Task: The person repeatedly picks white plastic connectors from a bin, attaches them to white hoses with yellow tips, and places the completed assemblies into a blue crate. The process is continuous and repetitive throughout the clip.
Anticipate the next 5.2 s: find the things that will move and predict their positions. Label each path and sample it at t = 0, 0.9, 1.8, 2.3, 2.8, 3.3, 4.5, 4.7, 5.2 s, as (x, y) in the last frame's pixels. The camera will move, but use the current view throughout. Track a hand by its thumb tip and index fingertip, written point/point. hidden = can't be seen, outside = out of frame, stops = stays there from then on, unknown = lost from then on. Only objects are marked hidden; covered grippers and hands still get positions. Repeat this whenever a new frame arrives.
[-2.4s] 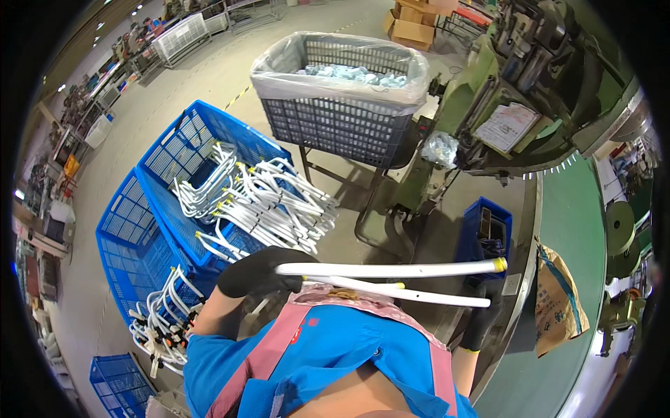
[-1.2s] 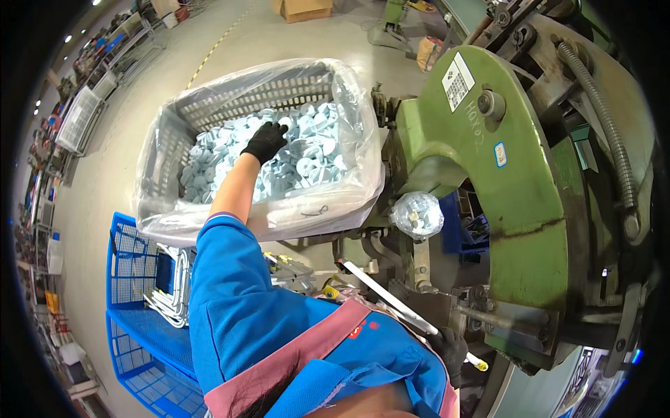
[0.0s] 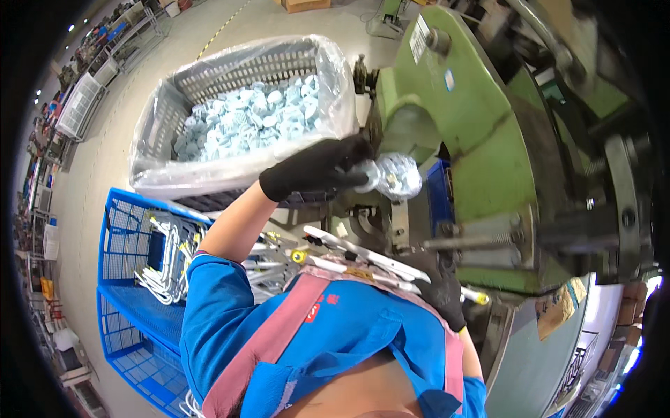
white U-shaped tube with yellow tips and buckle: (377, 258) (407, 278) (380, 241) (372, 244) (391, 246) (377, 246) (383, 246) stops
plain white U-shaped tube with yellow tips: (361, 274) (397, 305) (380, 265) (379, 275) (383, 252) (385, 232) (396, 227) (396, 230) (393, 233)
round pale plastic connector: (364, 176) (412, 251) stops
left hand: (363, 182)/(365, 159) (363, 256)/(359, 237) (339, 246)/(334, 236) (332, 249)/(329, 243) (322, 246)/(320, 242) (327, 247)/(323, 237) (365, 266)/(374, 261) (390, 275)/(393, 267) (389, 329)/(405, 305)
right hand: (419, 295)/(413, 281) (450, 293)/(446, 288) (442, 251)/(432, 243) (444, 262)/(437, 254) (442, 270)/(439, 256) (438, 253)/(434, 242) (426, 268)/(443, 234) (428, 261)/(443, 233) (422, 257)/(437, 236)

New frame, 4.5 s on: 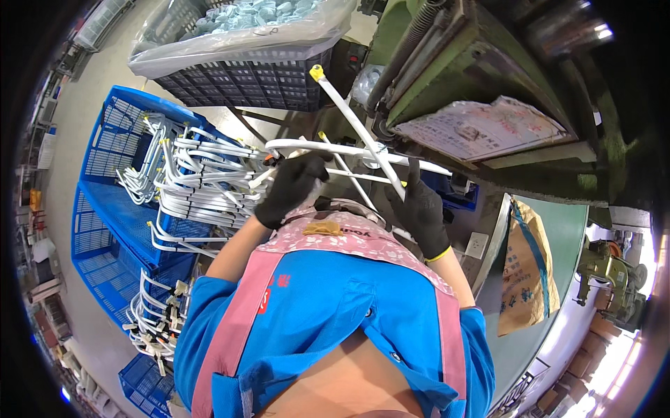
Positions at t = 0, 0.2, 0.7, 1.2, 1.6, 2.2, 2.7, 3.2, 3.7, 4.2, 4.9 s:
white U-shaped tube with yellow tips and buckle: (345, 150) (341, 148) (344, 146) (355, 149) (347, 150) (353, 149) (355, 148) (345, 140) (377, 194) (326, 196) (330, 221)
plain white U-shaped tube with yellow tips: (364, 134) (362, 136) (358, 136) (385, 165) (392, 169) (401, 168) (405, 169) (401, 166) (363, 173) (298, 204) (356, 254)
left hand: (317, 161)/(331, 162) (344, 184)/(352, 179) (328, 246)/(353, 224) (375, 164)/(371, 133) (341, 163)/(352, 125) (317, 142)/(327, 125) (320, 140)/(331, 122) (312, 130)/(325, 111) (345, 181)/(350, 169) (239, 134)/(238, 124) (271, 41)/(263, 39)
right hand: (388, 192)/(416, 156) (393, 185)/(415, 152) (387, 178)/(407, 155) (391, 178)/(406, 153) (407, 176)/(413, 154) (407, 173)/(418, 170) (410, 176)/(421, 173) (414, 174)/(422, 169) (333, 247)/(339, 238) (396, 257)/(403, 243) (357, 266)/(364, 253)

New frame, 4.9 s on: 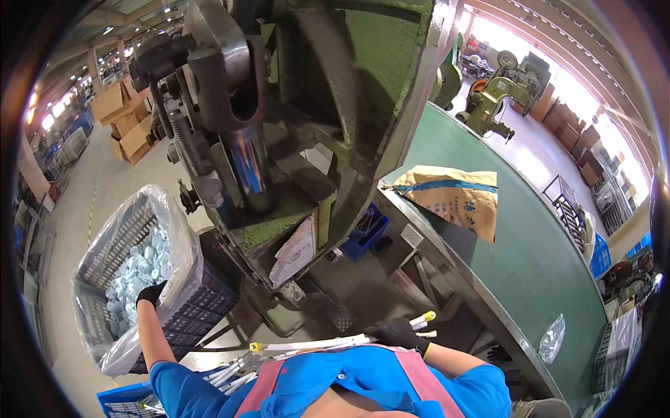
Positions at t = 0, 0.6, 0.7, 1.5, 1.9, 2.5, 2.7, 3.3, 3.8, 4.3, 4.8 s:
white U-shaped tube with yellow tips and buckle: (325, 344) (299, 351) (298, 352) (299, 354) (302, 353) (299, 346) (301, 342) (317, 326) (316, 317) (283, 309) (274, 305)
plain white U-shaped tube with yellow tips: (361, 339) (341, 342) (340, 341) (340, 343) (333, 353) (317, 353) (308, 352) (325, 332) (326, 322) (292, 315) (284, 311)
left hand: (165, 284)/(158, 287) (166, 282)/(170, 282) (168, 281)/(172, 281) (168, 271)/(172, 270) (170, 282)/(165, 285) (162, 276)/(156, 268) (147, 258)/(135, 251) (303, 285)/(292, 275) (299, 292)/(288, 281) (263, 344)/(253, 337) (256, 336)/(245, 330)
right hand: (371, 342)/(364, 333) (355, 349)/(350, 343) (353, 349)/(349, 343) (354, 351)/(348, 346) (357, 352)/(354, 348) (364, 342)/(356, 336) (363, 331)/(355, 324) (357, 297)/(344, 294) (352, 288)/(332, 284) (324, 278)/(303, 273) (316, 263)/(303, 260)

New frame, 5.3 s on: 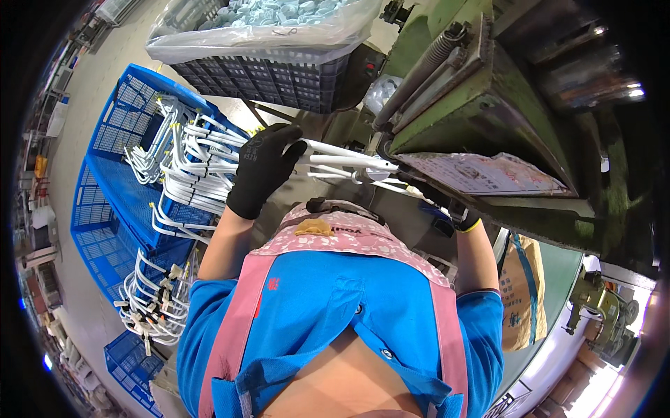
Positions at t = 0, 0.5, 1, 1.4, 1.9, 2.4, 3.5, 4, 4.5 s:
white U-shaped tube with yellow tips and buckle: (345, 153) (346, 154) (339, 139) (344, 138) (341, 134) (357, 151) (365, 154) (372, 146) (321, 207)
plain white U-shaped tube with yellow tips: (340, 162) (336, 161) (318, 139) (323, 135) (319, 129) (396, 184) (405, 186) (416, 182) (341, 223)
round pale plastic connector: (359, 176) (350, 180) (353, 181) (356, 182) (356, 181) (356, 180) (348, 178) (348, 184) (298, 215)
round pale plastic connector: (378, 170) (378, 170) (378, 170) (378, 170) (378, 170) (378, 170) (379, 173) (386, 171) (343, 248)
round pale plastic connector: hidden hidden (334, 209) (341, 227) (378, 164) (377, 166) (387, 169) (395, 165) (358, 224)
left hand: (301, 146)/(298, 135) (315, 165)/(314, 139) (337, 212)/(349, 183) (342, 239)/(363, 217) (379, 179)/(378, 160) (351, 158)/(356, 130) (323, 126)/(325, 123) (326, 121)/(336, 110) (282, 186)/(291, 173)
right hand: (462, 170)/(422, 149) (445, 179)/(411, 158) (398, 193)/(404, 173) (392, 190)/(405, 175) (391, 192)/(406, 169) (400, 198)/(412, 178) (408, 196)/(418, 184) (414, 195)/(427, 178) (375, 249)/(371, 231)

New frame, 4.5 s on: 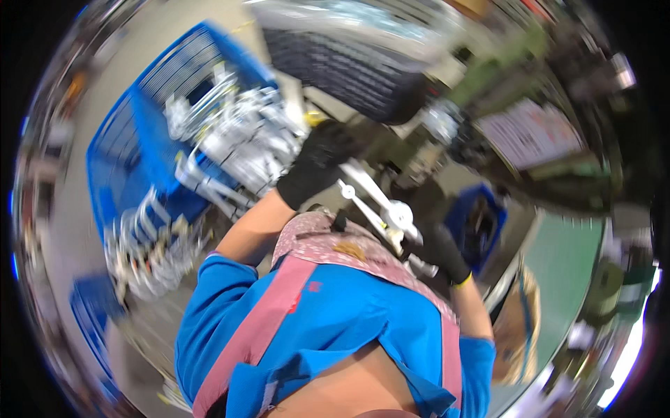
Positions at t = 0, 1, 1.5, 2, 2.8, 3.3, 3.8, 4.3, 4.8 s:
white U-shaped tube with yellow tips and buckle: (372, 190) (168, 392) outside outside outside (235, 417) outside (214, 415) hidden
plain white U-shaped tube with yellow tips: (385, 209) (64, 267) hidden hidden (153, 369) (168, 359) (178, 367) (179, 371) hidden
round pale plastic connector: (348, 191) (110, 354) (104, 373) (140, 393) (196, 386) (209, 375) (216, 380) hidden hidden
round pale plastic connector: hidden hidden (101, 372) (136, 389) (197, 384) (209, 373) (216, 378) hidden hidden
round pale plastic connector: (396, 219) (134, 395) outside hidden outside (190, 417) outside hidden hidden
round pale plastic connector: (400, 214) (133, 370) hidden hidden outside (191, 414) outside hidden hidden
left hand: (345, 158)/(357, 150) (189, 393)/(175, 390) outside outside outside (249, 401)/(252, 411) (260, 402)/(262, 414) (201, 410)/(201, 413) (139, 290)/(140, 285)
right hand: (406, 245)/(406, 228) (143, 354)/(114, 335) (86, 314)/(90, 310) (125, 417)/(125, 417) (185, 390)/(191, 387) (195, 374)/(189, 365) (188, 377)/(182, 370) (148, 350)/(142, 346) (182, 257)/(182, 249)

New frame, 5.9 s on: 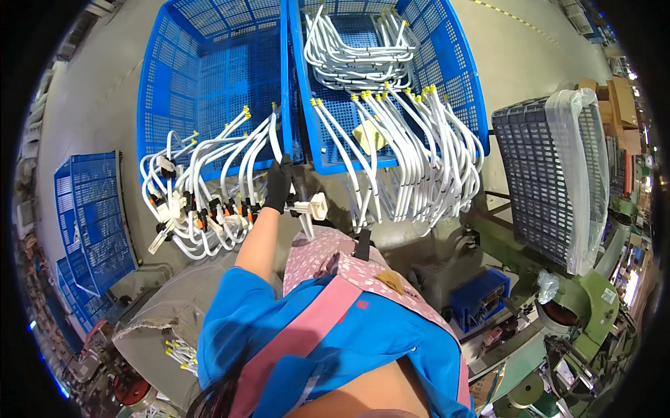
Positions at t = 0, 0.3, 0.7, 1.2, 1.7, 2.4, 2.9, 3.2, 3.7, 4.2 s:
white U-shaped tube with yellow tips and buckle: (285, 178) (264, 211) (276, 325) (284, 355) (255, 364) (464, 389) (499, 382) (500, 358) (514, 307) (518, 293)
plain white U-shaped tube with yellow tips: hidden hidden hidden (371, 186) (456, 249) (467, 353) (471, 357) (477, 343) (494, 294) (497, 278)
left hand: (285, 164)/(285, 161) (259, 199)/(268, 203) (287, 326)/(286, 324) (288, 341)/(278, 339) (256, 357)/(249, 352) (400, 397)/(409, 391) (478, 371)/(490, 364) (498, 352)/(508, 350) (578, 192)/(581, 188) (530, 151)/(526, 133)
right hand: (410, 273)/(411, 271) (401, 231)/(403, 230) (364, 188)/(372, 187) (381, 173)/(380, 186) (453, 292)/(452, 292) (485, 377)/(488, 380) (475, 375)/(477, 378) (475, 364)/(478, 366) (490, 342)/(493, 341) (490, 334)/(494, 334)

